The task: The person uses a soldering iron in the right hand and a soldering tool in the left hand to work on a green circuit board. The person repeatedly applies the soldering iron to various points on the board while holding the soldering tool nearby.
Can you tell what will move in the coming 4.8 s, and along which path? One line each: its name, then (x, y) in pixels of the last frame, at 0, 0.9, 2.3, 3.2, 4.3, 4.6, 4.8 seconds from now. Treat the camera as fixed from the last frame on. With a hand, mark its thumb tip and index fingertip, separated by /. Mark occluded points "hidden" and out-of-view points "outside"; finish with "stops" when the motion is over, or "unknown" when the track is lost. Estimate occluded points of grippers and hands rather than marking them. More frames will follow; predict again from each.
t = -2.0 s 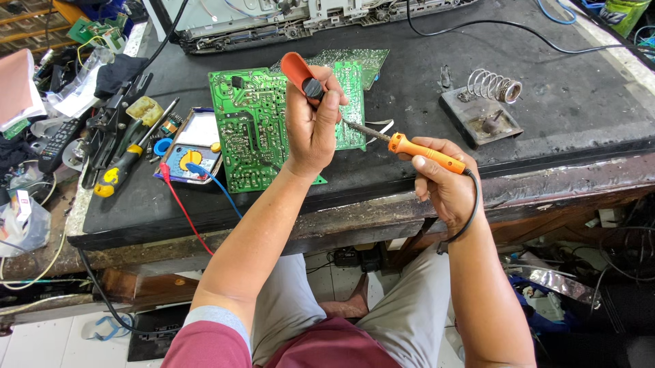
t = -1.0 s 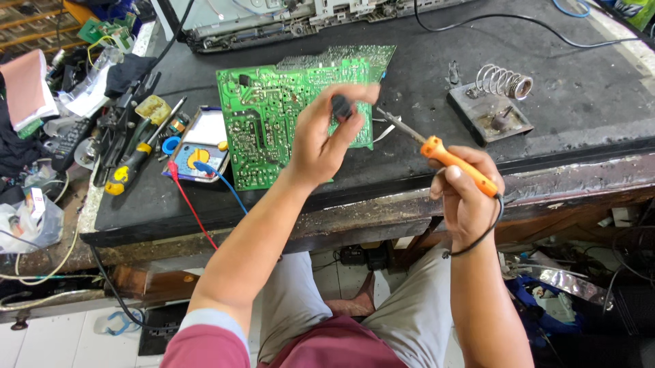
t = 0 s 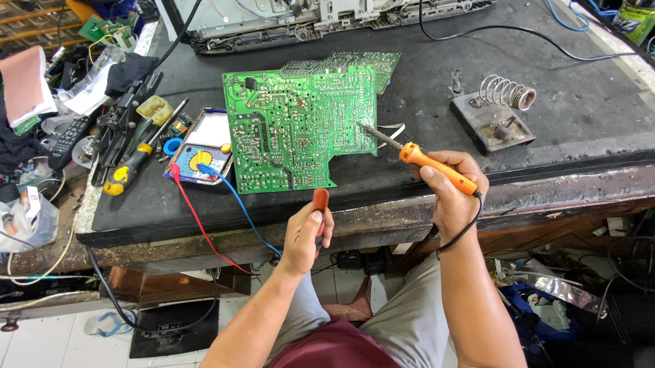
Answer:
red and black desoldering pump: (319, 213) (305, 172) (320, 96) (324, 95) (326, 221) (311, 213) (308, 194)
left hand: (320, 214)/(333, 228) (323, 178)/(334, 177) (340, 104)/(339, 91) (345, 100)/(344, 91) (329, 221)/(332, 249) (314, 217)/(326, 222) (321, 204)/(334, 200)

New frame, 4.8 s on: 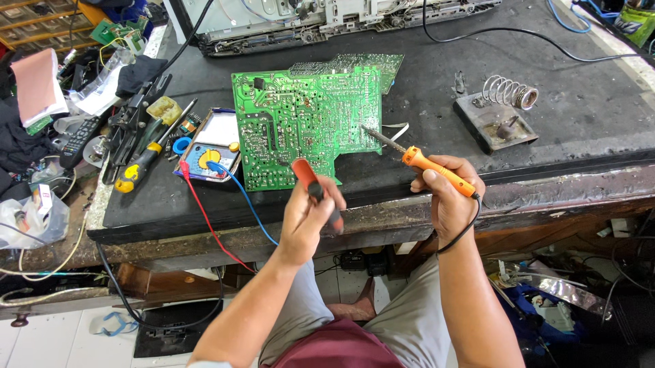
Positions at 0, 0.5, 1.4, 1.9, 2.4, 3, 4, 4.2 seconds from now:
orange soldering iron: (426, 165) (425, 163) (427, 159) (427, 160) (430, 178) (427, 169) stops
red and black desoldering pump: (315, 190) (316, 101) (333, 97) (342, 100) (322, 188) (309, 208) (314, 212) (315, 211)
left hand: (328, 200)/(341, 196) (336, 108)/(337, 89) (352, 103)/(350, 93) (360, 108)/(357, 103) (336, 208)/(344, 203) (310, 208)/(324, 215) (315, 212)/(327, 218) (315, 212)/(327, 218)
right hand: (427, 173)/(436, 161) (427, 172)/(434, 159) (428, 170)/(430, 155) (427, 171)/(428, 156) (430, 189)/(443, 173) (428, 175)/(436, 167) (425, 177)/(434, 162) (423, 179)/(432, 162)

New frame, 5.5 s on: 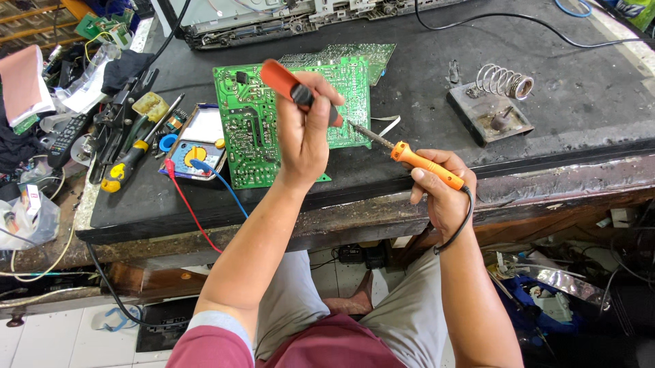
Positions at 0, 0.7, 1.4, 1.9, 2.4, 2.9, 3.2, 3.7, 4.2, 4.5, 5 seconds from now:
orange soldering iron: (414, 159) (414, 159) (419, 163) (414, 161) (410, 161) (401, 174) (400, 174) (400, 173) (418, 179) (414, 177) (416, 169)
red and black desoldering pump: (301, 94) (310, 88) (312, 207) (307, 209) (306, 210) (291, 168) (296, 98) (312, 94) (353, 128) (318, 204) (300, 208)
left hand: (321, 102)/(330, 95) (332, 95)/(335, 87) (307, 209)/(324, 234) (310, 210)/(322, 215) (317, 213)/(322, 216) (317, 175)/(330, 168) (320, 105)/(323, 84) (334, 100)/(331, 80) (373, 129)/(375, 115) (318, 228)/(339, 226) (300, 211)/(313, 218)
right hand: (418, 169)/(424, 153) (415, 172)/(420, 157) (418, 172)/(430, 158) (412, 169)/(424, 155) (407, 171)/(421, 157) (397, 183)/(408, 169) (397, 186)/(407, 170) (393, 187)/(405, 169) (414, 189)/(424, 175) (410, 187)/(425, 174) (421, 173)/(424, 167)

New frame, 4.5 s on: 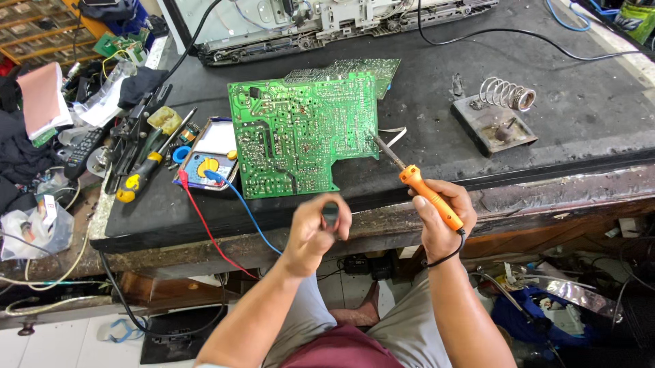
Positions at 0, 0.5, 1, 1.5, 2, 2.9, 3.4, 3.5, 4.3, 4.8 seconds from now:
orange soldering iron: (422, 187) (423, 179) (428, 166) (425, 165) (426, 163) (426, 162) (425, 163) (424, 165) (424, 175) (423, 177)
red and black desoldering pump: (330, 213) (310, 217) (314, 219) (315, 219) (314, 219) (331, 98) (338, 97) (352, 105) (313, 223) (306, 223)
left hand: (331, 236)/(350, 234) (309, 220)/(322, 227) (314, 221)/(325, 228) (316, 221)/(328, 229) (317, 222)/(327, 228) (349, 107)/(349, 99) (355, 101)/(358, 86) (366, 107)/(373, 96) (315, 230)/(324, 243) (314, 224)/(322, 229)
right hand: (418, 196)/(432, 184) (428, 182)/(431, 177) (445, 163)/(437, 164) (441, 162)/(434, 161) (438, 161)/(433, 158) (433, 162)/(430, 162) (432, 163)/(429, 158) (433, 166)/(431, 159) (429, 179)/(435, 171) (428, 180)/(433, 174)

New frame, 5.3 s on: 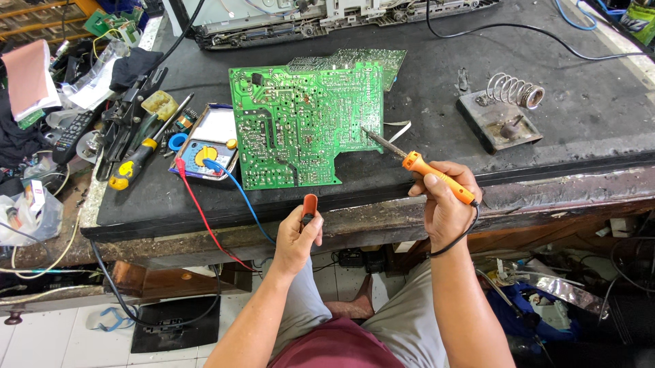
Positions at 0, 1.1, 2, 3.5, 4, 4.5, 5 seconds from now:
orange soldering iron: (427, 171) (425, 169) (427, 168) (430, 164) (427, 164) (431, 160) (431, 155)
red and black desoldering pump: (308, 217) (309, 218) (310, 218) (310, 219) (311, 220) (312, 203) (322, 105)
left hand: (321, 217)/(324, 226) (321, 218)/(324, 227) (321, 218)/(325, 227) (323, 220)/(326, 226) (323, 220)/(325, 227) (325, 215)/(336, 205) (342, 114)/(347, 98)
right hand: (429, 174)/(437, 168) (424, 183)/(434, 165) (429, 180)/(436, 163) (435, 173)/(438, 158) (431, 176)/(436, 159) (436, 167)/(437, 154) (438, 161)/(438, 150)

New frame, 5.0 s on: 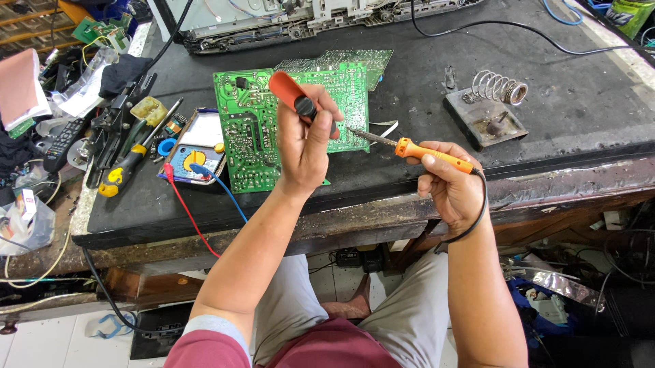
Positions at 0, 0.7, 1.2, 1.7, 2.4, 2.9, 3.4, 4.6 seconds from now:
orange soldering iron: (420, 152) (419, 154) (436, 166) (420, 166) (418, 161) stops
red and black desoldering pump: (304, 105) (313, 94) (288, 155) (302, 214) (306, 213) stops
left hand: (324, 114)/(329, 98) (333, 101)/(334, 87) (324, 171)/(334, 168) (307, 218)/(318, 230) (318, 215)/(322, 220) (321, 219)/(323, 217) stops
right hand: (427, 158)/(426, 147) (425, 160)/(423, 147) (443, 176)/(448, 162) (423, 173)/(430, 163) (424, 166)/(427, 157) stops

